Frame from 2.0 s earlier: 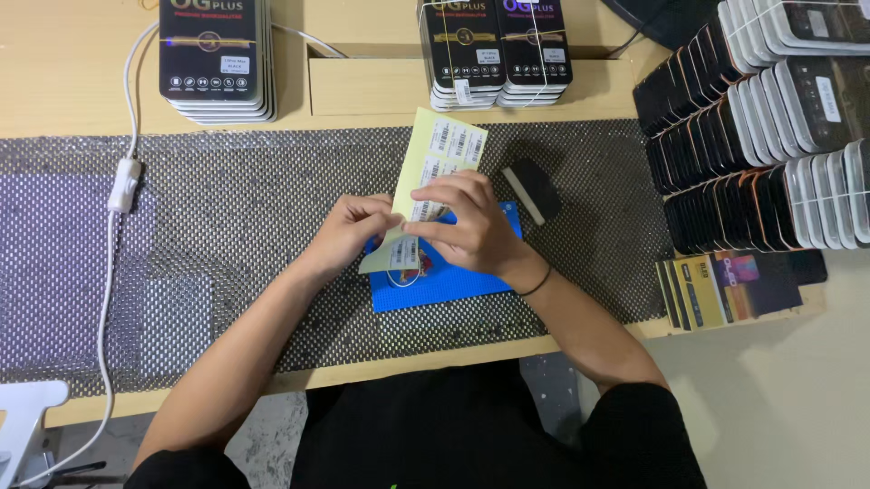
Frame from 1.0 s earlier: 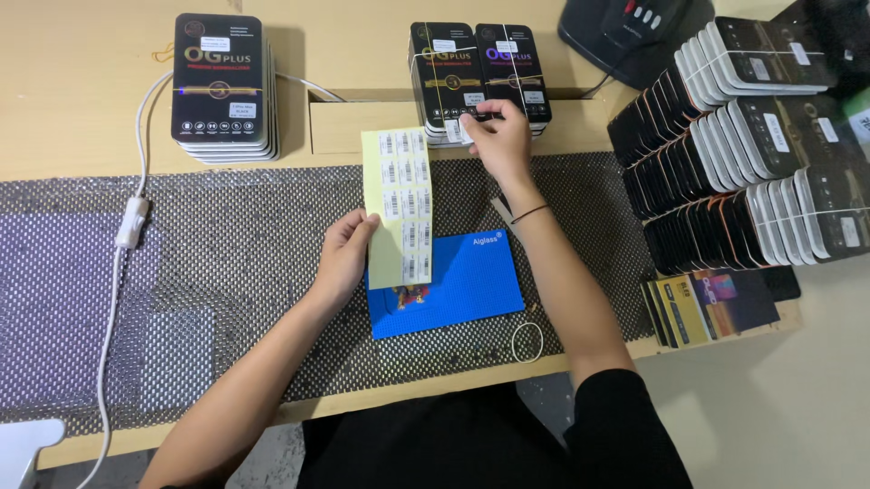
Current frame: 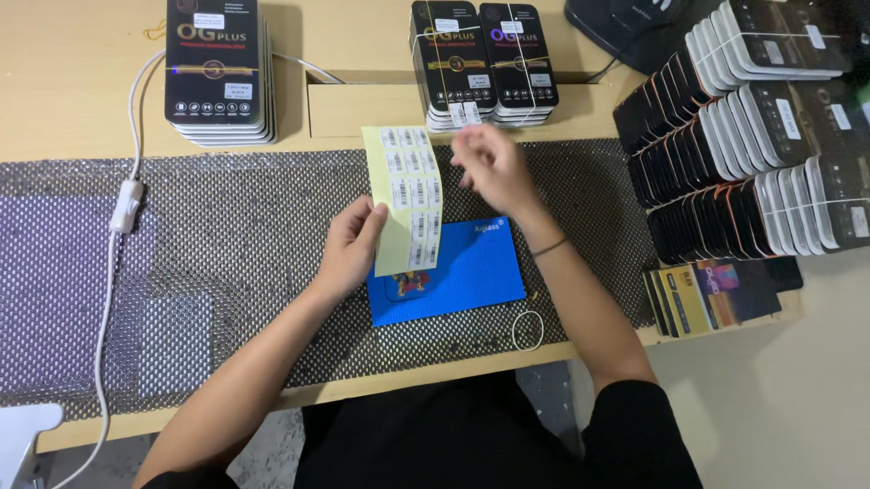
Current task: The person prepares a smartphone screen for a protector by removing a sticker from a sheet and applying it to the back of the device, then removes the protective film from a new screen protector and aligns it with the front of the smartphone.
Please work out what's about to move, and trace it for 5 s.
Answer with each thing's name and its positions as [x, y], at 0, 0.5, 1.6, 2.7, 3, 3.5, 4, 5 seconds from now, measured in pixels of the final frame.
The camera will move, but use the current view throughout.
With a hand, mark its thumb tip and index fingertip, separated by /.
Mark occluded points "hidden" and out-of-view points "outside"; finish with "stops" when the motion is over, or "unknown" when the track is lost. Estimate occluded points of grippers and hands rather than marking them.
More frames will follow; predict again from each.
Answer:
yellow barcode sticker sheet: [405, 200] [400, 205] [426, 228] [391, 203] [391, 204] [392, 205] [396, 217] [399, 237]
left hand: [386, 205]/[390, 228] [368, 196]/[382, 216] [396, 216]/[398, 247] [356, 192]/[369, 212] [356, 192]/[371, 212] [357, 193]/[373, 213] [368, 196]/[378, 186] [367, 196]/[373, 213]
right hand: [461, 145]/[466, 138] [421, 216]/[435, 158] [416, 231]/[406, 244] [480, 98]/[494, 89] [476, 100]/[496, 85] [493, 96]/[505, 90] [381, 192]/[373, 173] [383, 207]/[381, 197]

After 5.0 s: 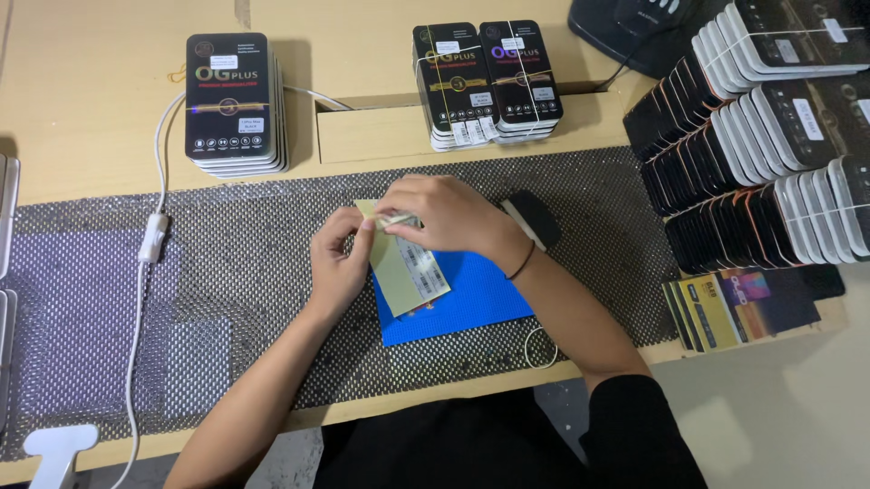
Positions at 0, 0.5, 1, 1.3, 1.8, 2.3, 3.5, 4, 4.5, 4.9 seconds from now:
yellow barcode sticker sheet: [404, 258] [402, 256] [399, 263] [392, 255] [393, 251] [395, 254] [395, 288] [380, 291] [330, 308] [332, 308]
white barcode sticker: hidden hidden hidden [377, 226] [424, 116] stops
white barcode sticker: hidden hidden hidden hidden hidden hidden hidden [377, 222] [422, 98] [420, 104]
left hand: [371, 219]/[378, 235] [361, 216]/[374, 233] [358, 211]/[373, 226] [338, 203]/[357, 220] [347, 205]/[364, 223] [350, 208]/[366, 225] [350, 205]/[369, 212] [356, 209]/[371, 220] [350, 204]/[362, 225] [355, 208]/[369, 227]
right hand: [386, 230]/[384, 220] [378, 220]/[383, 219] [375, 225]/[385, 226] [380, 214]/[378, 214] [434, 109]/[434, 101] [431, 117]/[427, 111] [369, 221]/[355, 199] [368, 225]/[369, 225] [429, 96]/[428, 87] [428, 103]/[426, 95]

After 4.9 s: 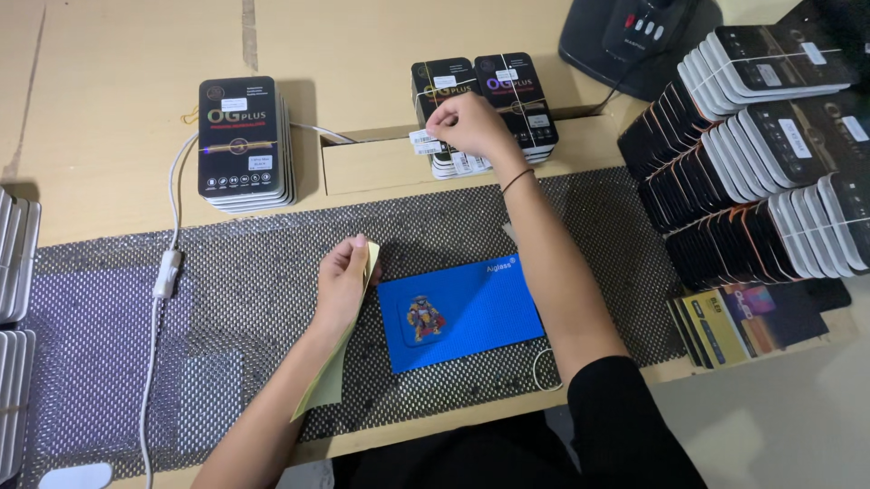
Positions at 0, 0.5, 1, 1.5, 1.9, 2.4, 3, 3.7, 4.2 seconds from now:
yellow barcode sticker sheet: [343, 337] [356, 330] [388, 343] [420, 238] stops
blue rubber pad: [459, 314] [459, 314] [459, 314] [459, 314] [459, 314] [464, 315] [443, 305] stops
left hand: [363, 237]/[377, 256] [363, 240]/[372, 265] [396, 262]/[397, 260] [372, 256]/[359, 228] [399, 282]/[390, 255] [401, 303]/[388, 280] [384, 294]/[373, 275] stops
right hand: [430, 134]/[428, 127] [436, 129]/[447, 114] [425, 285]/[416, 274] [488, 228]/[489, 222] [488, 235]/[493, 217] [464, 284]/[468, 266] [445, 272]/[452, 257] [446, 259]/[452, 252] [483, 266]/[483, 249]

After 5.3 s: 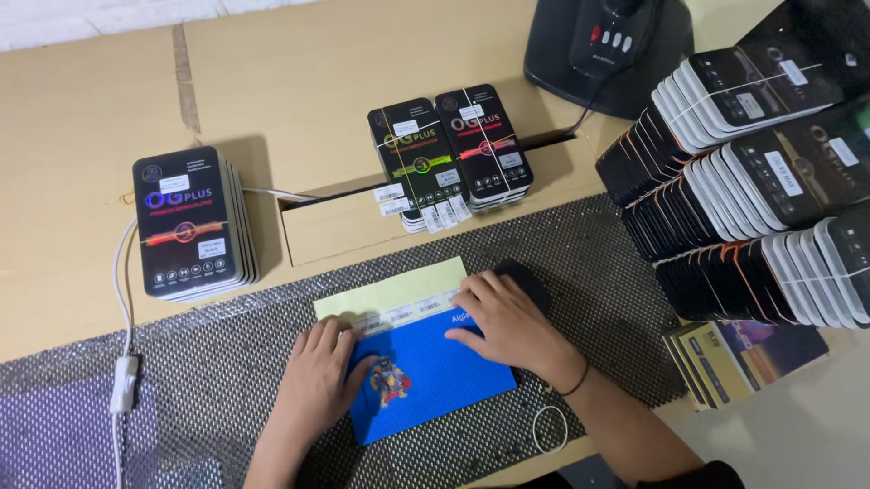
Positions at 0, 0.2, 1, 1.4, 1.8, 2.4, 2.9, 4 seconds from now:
right hand: [449, 336]/[457, 308] [449, 332]/[458, 306] [447, 330]/[456, 306] [449, 325]/[457, 302] [450, 335]/[458, 312] [453, 349]/[461, 324] [462, 346]/[467, 322] [472, 238]/[517, 178]

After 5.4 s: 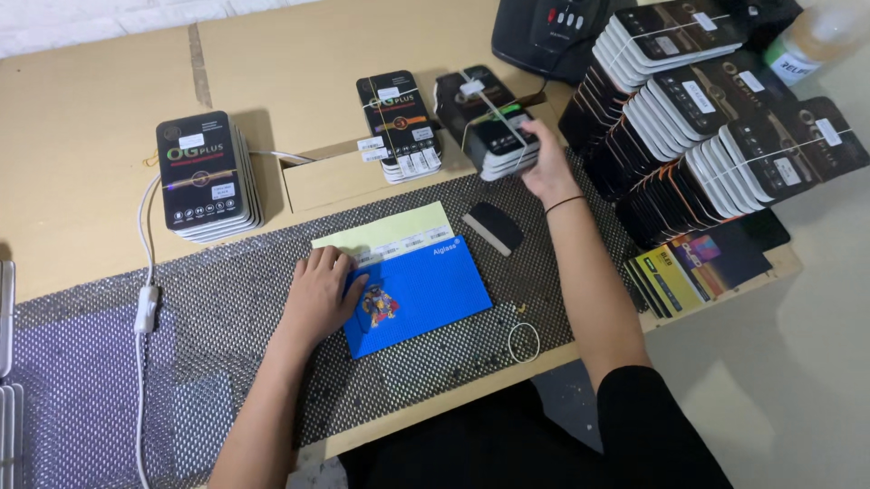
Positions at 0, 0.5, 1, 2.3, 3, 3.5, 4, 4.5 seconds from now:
stack of black screen protector packs: [485, 120] [410, 222] [403, 255] [441, 224] [405, 261] [399, 268] [384, 282] [408, 264]
white rubber band: [495, 111] [414, 221] [411, 256] [444, 239] [405, 247] [356, 262] [316, 268] [309, 265]
yellow rubber band: [487, 120] [415, 231] [402, 269] [433, 299] hidden hidden hidden [508, 338]
left hand: [362, 282]/[349, 274] [372, 278]/[362, 246] [359, 281]/[362, 279] [426, 322]/[400, 335] [404, 295]/[399, 290] [352, 302]/[353, 328] [287, 286]/[301, 265] [330, 264]/[339, 298]
right hand: [520, 123]/[517, 122] [455, 242]/[439, 195] [439, 284]/[419, 256] [465, 206]/[446, 205] [407, 280]/[426, 241] [405, 281]/[425, 237] [398, 291]/[407, 250] [413, 251]/[423, 242]

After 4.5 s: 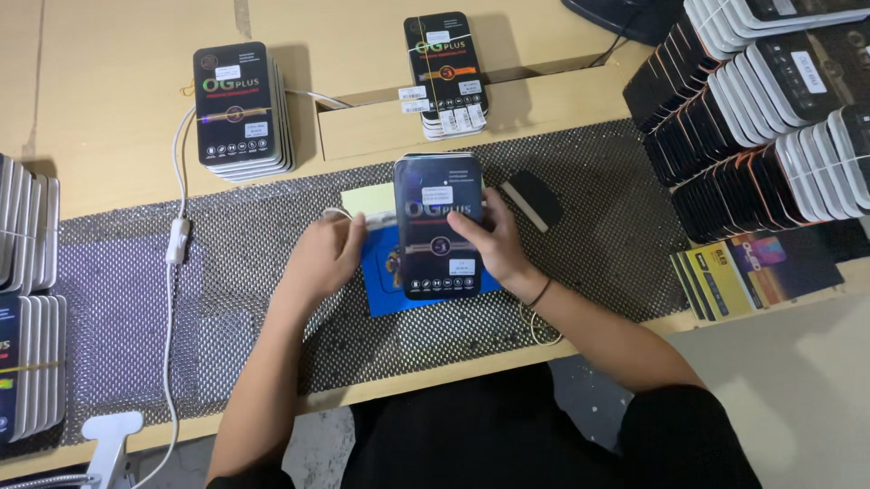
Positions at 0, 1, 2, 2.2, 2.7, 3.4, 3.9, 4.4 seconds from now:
stack of black screen protector packs: [439, 225] [419, 224] [302, 221] [293, 225] [276, 237] [302, 243] stops
single black screen protector pack: hidden hidden hidden hidden hidden [281, 206] [431, 239] [435, 239]
white rubber band: [336, 215] [354, 254] stops
left hand: [357, 215]/[363, 251] [415, 244]/[383, 199] [313, 225]/[274, 200] [307, 231]/[267, 210] [294, 237]/[265, 239] [273, 201]/[259, 194] [425, 247]/[397, 206] [484, 310]/[474, 248]
right hand: [446, 212]/[457, 203] [450, 207]/[442, 206] [456, 235]/[445, 206] [452, 233]/[443, 206] [437, 247]/[427, 224] [439, 245]/[430, 221] [453, 223]/[457, 191] [465, 229]/[462, 203]

